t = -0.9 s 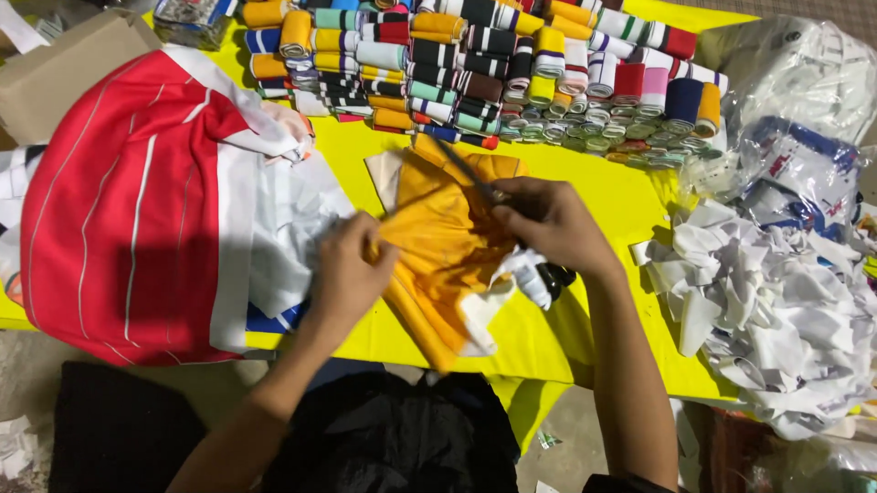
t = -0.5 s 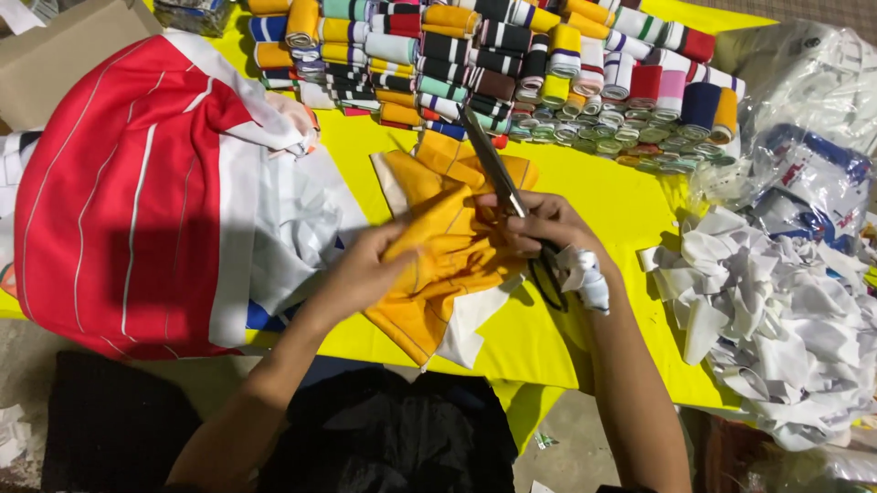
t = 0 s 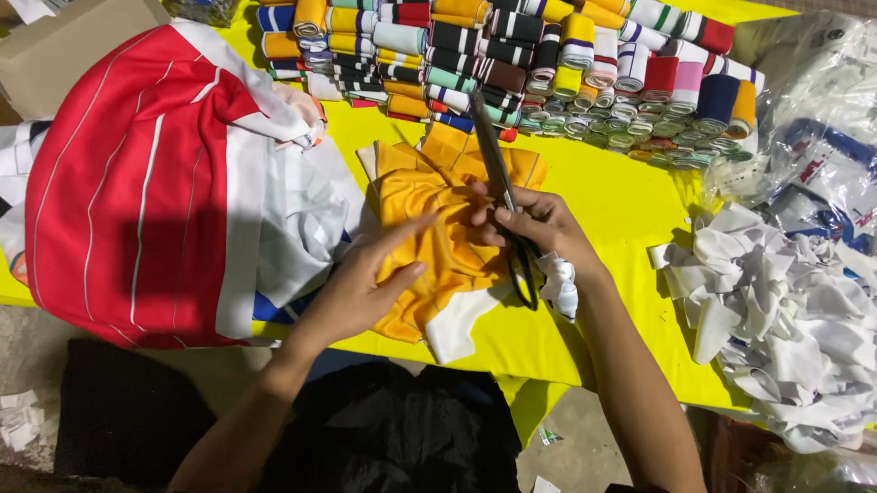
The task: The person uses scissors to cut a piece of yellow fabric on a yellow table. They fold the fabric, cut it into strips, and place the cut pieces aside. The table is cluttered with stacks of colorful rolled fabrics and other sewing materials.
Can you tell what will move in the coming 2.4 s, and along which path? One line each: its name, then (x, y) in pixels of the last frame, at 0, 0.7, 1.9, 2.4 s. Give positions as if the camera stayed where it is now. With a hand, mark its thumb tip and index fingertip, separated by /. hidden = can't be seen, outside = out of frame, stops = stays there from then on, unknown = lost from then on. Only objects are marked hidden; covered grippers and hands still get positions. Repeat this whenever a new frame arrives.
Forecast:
yellow fabric with white edges: (441, 236) (463, 197) (446, 214) (435, 213)
large scissors with cloth-wrapped handle: (508, 208) (465, 239) (542, 168) (525, 172)
left hand: (425, 265)/(441, 214) (535, 293)/(501, 268) (400, 235)/(398, 165) (401, 207)/(415, 201)
right hand: (490, 209)/(473, 199) (483, 210)/(466, 183) (499, 242)/(514, 236) (508, 284)/(517, 260)

